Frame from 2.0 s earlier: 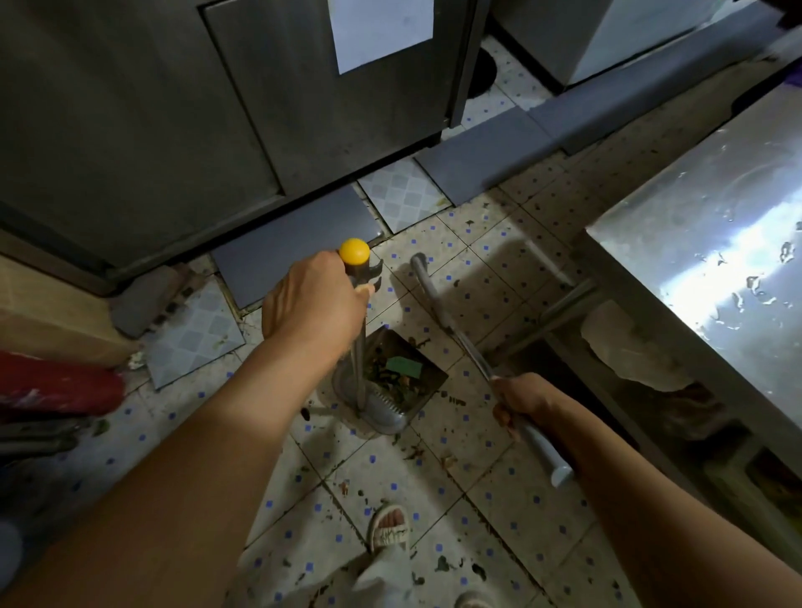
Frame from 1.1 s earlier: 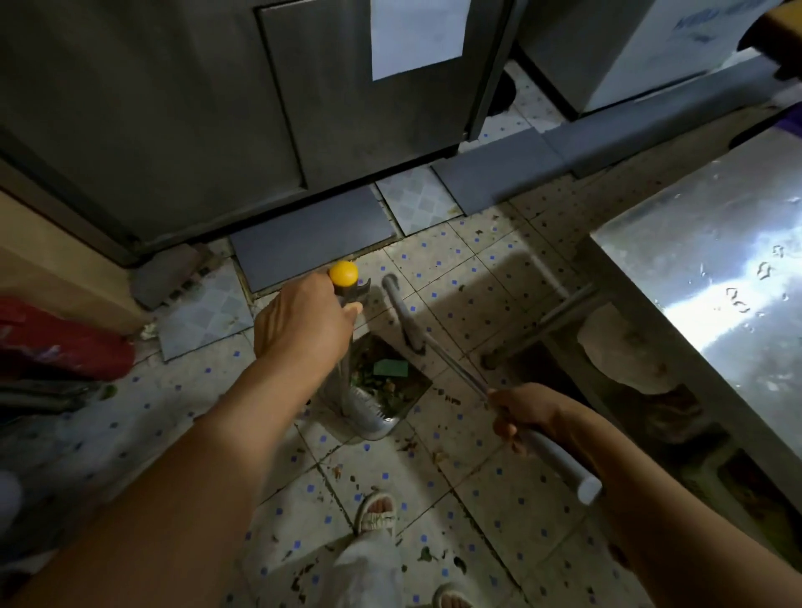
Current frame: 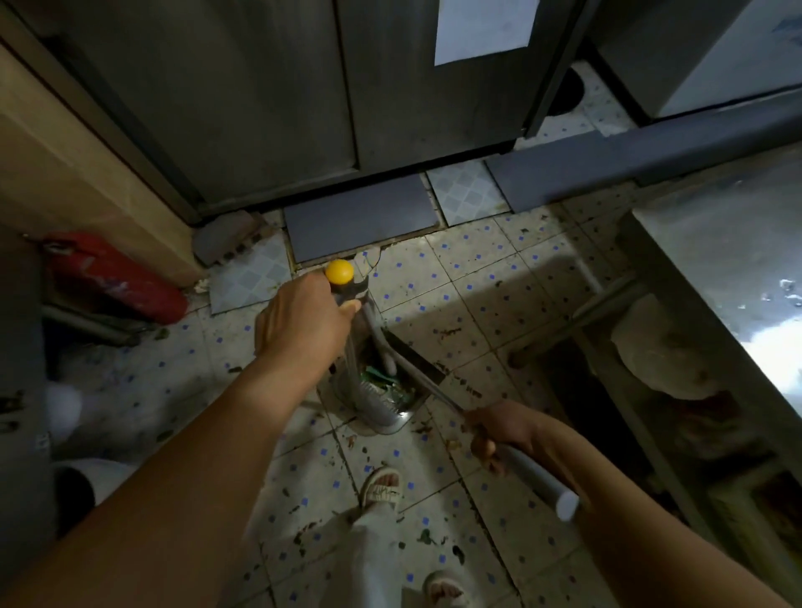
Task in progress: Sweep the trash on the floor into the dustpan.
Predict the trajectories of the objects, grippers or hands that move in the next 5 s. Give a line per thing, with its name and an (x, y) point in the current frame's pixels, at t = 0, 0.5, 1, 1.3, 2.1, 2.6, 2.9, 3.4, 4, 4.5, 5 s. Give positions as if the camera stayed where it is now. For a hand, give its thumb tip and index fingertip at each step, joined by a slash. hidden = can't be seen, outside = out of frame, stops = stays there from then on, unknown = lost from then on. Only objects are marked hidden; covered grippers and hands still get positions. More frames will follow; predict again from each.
dustpan with yellow-tipped long handle: (366, 386) (381, 545) outside outside outside outside outside outside outside outside outside
gray broom: (436, 391) (481, 455) (454, 457) (447, 593) (389, 535) (328, 400) (363, 485) (364, 605) (159, 382) (137, 350) (155, 370)
pile of green vegetable scraps: hidden hidden (390, 376) (389, 399) (388, 462) stops
left hand: (358, 296)/(337, 302) (330, 455)/(306, 500) outside outside outside outside outside outside outside outside outside
right hand: (469, 421)/(471, 439) (513, 481)/(519, 507) (479, 483)/(480, 485) outside (426, 536)/(435, 566) (351, 411)/(361, 408) (412, 511)/(419, 501) (410, 594)/outside (204, 384)/(207, 388) (168, 357)/(182, 356) (205, 358)/(209, 363)

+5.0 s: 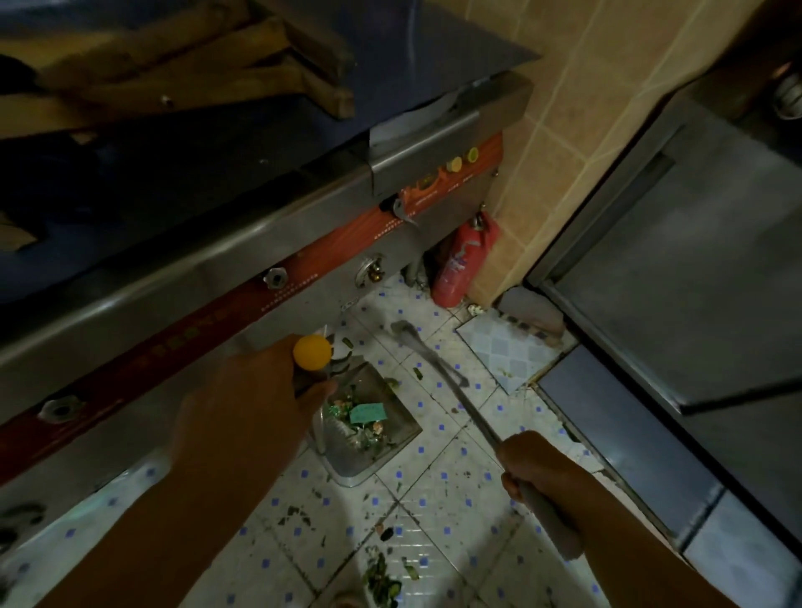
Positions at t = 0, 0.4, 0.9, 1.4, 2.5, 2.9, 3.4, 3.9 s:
dustpan with yellow-tipped long handle: (348, 426) (336, 449) outside outside outside outside outside outside
gray broom: (469, 407) (450, 373) (407, 537) outside (359, 557) outside (263, 604) outside
left hand: (336, 381)/(317, 376) (326, 402)/(299, 411) (232, 556)/(179, 604) outside outside unknown
right hand: (501, 453)/(500, 461) (468, 398)/(467, 404) outside outside outside outside outside outside

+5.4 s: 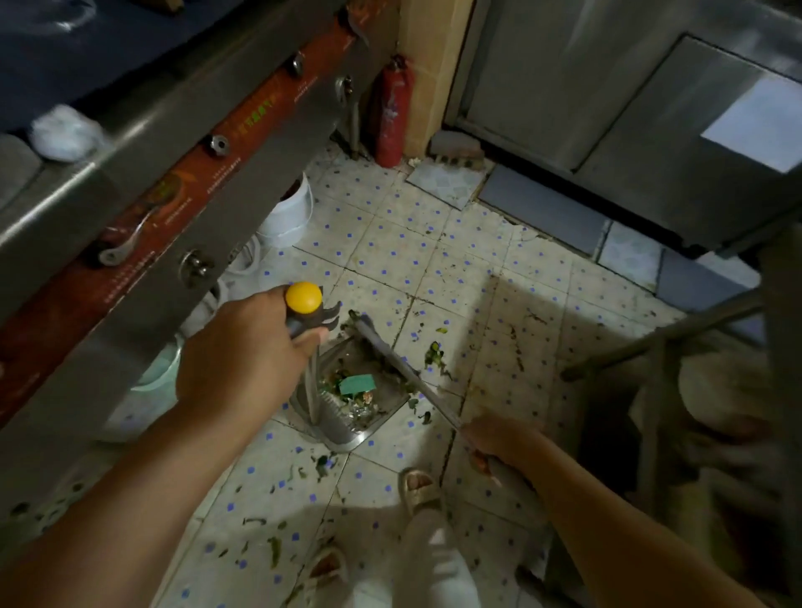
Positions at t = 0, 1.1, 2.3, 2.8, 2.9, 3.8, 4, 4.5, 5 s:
dustpan with yellow-tipped long handle: (335, 396) (321, 483) outside outside outside outside (178, 584) (241, 518) outside
gray broom: (436, 402) (439, 467) outside (466, 585) (455, 543) (371, 511) (386, 405) (386, 373) (396, 602)
pile of green vegetable scraps: (435, 359) hidden (387, 432) (342, 464) (342, 464) (342, 464) (342, 464) (342, 464) (347, 606)
left hand: (330, 326)/(298, 337) (345, 394)/(312, 408) outside outside outside (115, 586)/outside (151, 501)/(110, 545) (207, 462)/(180, 474) outside
right hand: (466, 432)/(472, 451) (466, 509)/(469, 530) outside outside (472, 564)/(476, 588) (410, 526)/(411, 554) (406, 422)/(408, 437) (403, 394)/(413, 408) outside

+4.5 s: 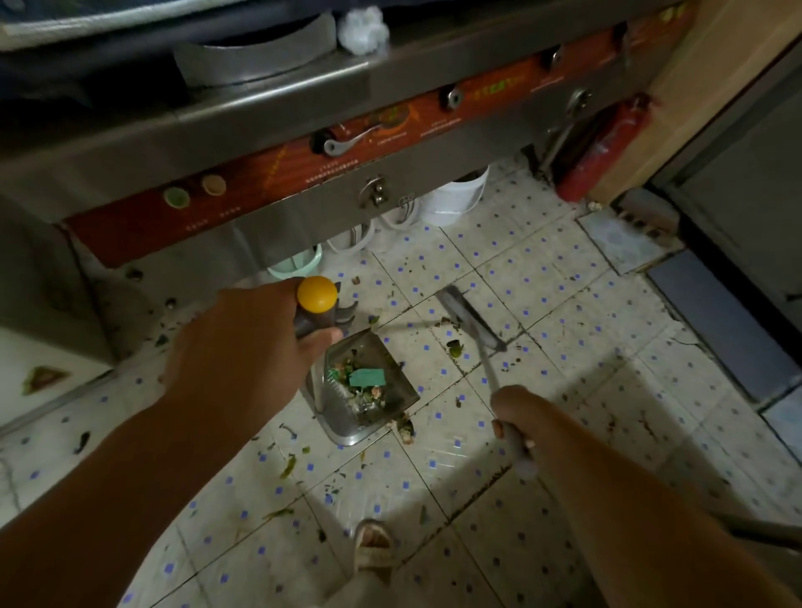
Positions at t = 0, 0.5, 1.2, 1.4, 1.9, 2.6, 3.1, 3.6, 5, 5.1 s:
dustpan with yellow-tipped long handle: (342, 389) outside outside outside outside (175, 503) (168, 522) outside outside outside
gray broom: (489, 370) (403, 576) (467, 474) (452, 494) outside (390, 333) (371, 410) (353, 416) (346, 506) (351, 504)
pile of green vegetable scraps: (405, 427) (363, 540) outside outside (334, 525) (371, 433) stops
left hand: (344, 323)/(320, 320) (193, 540)/outside outside outside outside (152, 413)/(114, 436) (121, 428)/(98, 426) (6, 519)/outside outside outside
right hand: (495, 400)/(497, 418) outside (472, 510)/(478, 520) (447, 543)/(461, 536) outside (404, 351)/(408, 361) (391, 444)/(401, 444) (383, 440)/(388, 457) (368, 543)/(375, 558) (365, 546)/(381, 545)

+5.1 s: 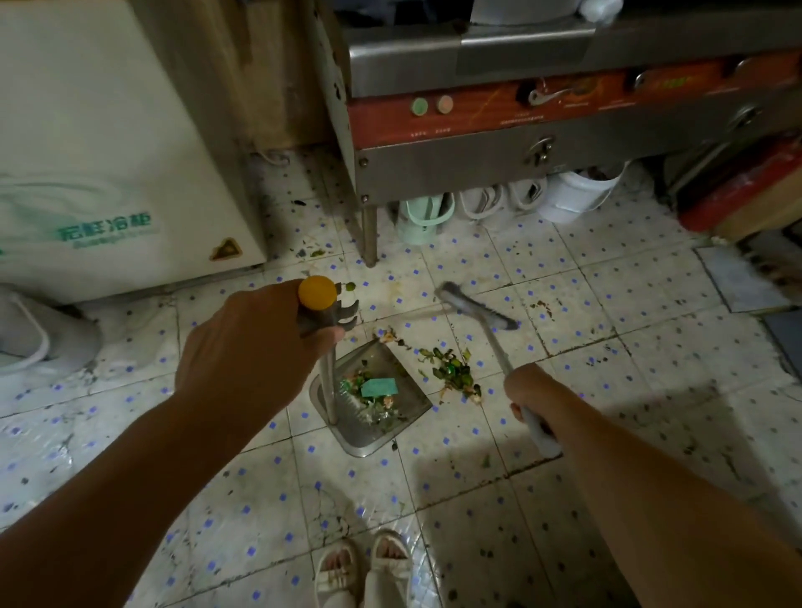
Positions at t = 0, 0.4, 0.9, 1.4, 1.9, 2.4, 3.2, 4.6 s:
dustpan with yellow-tipped long handle: (355, 399) (396, 434) (409, 444) (250, 397) (205, 417) (247, 475) outside (65, 355)
gray broom: (500, 355) (490, 422) (575, 439) (390, 451) (398, 521) (428, 596) outside (283, 478)
pile of green vegetable scraps: (454, 372) (454, 372) (454, 372) (425, 370) (410, 369) stops
left hand: (344, 316)/(324, 314) (385, 334)/(355, 334) (398, 344)/(367, 336) (285, 323)/(253, 318) (262, 354)/(239, 340) (290, 406)/(277, 390) (207, 560)/(195, 537) (133, 298)/(82, 280)
right hand: (508, 385)/(515, 394) (514, 454)/(513, 460) (588, 478)/(586, 501) (376, 497)/(365, 505) (394, 566)/(380, 579) (408, 603)/outside outside (257, 490)/(250, 493)

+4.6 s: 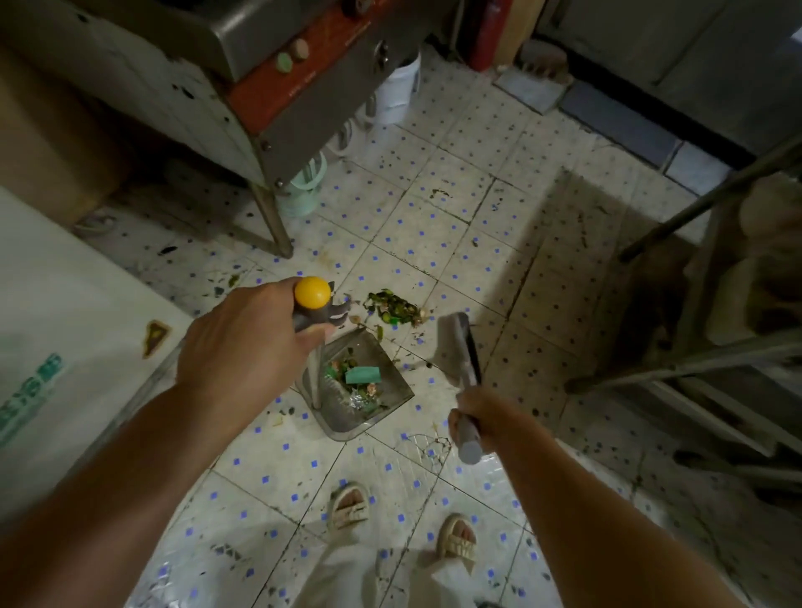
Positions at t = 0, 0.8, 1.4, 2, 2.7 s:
dustpan with yellow-tipped long handle: (340, 385) (313, 305) (395, 298) (381, 394) (356, 411)
gray broom: (467, 382) (444, 269) (429, 293) (454, 308) (410, 312)
pile of green vegetable scraps: (395, 307) (395, 307) (381, 302) (408, 316) (375, 333)
left hand: (335, 317)/(306, 323) (292, 239)/(268, 243) (336, 259)/(324, 276) (320, 345)/(307, 355) (285, 353)/(265, 362)
right hand: (457, 405)/(458, 408) (459, 289)/(456, 297) (445, 312)/(442, 322) (475, 329)/(484, 330) (435, 323)/(447, 323)

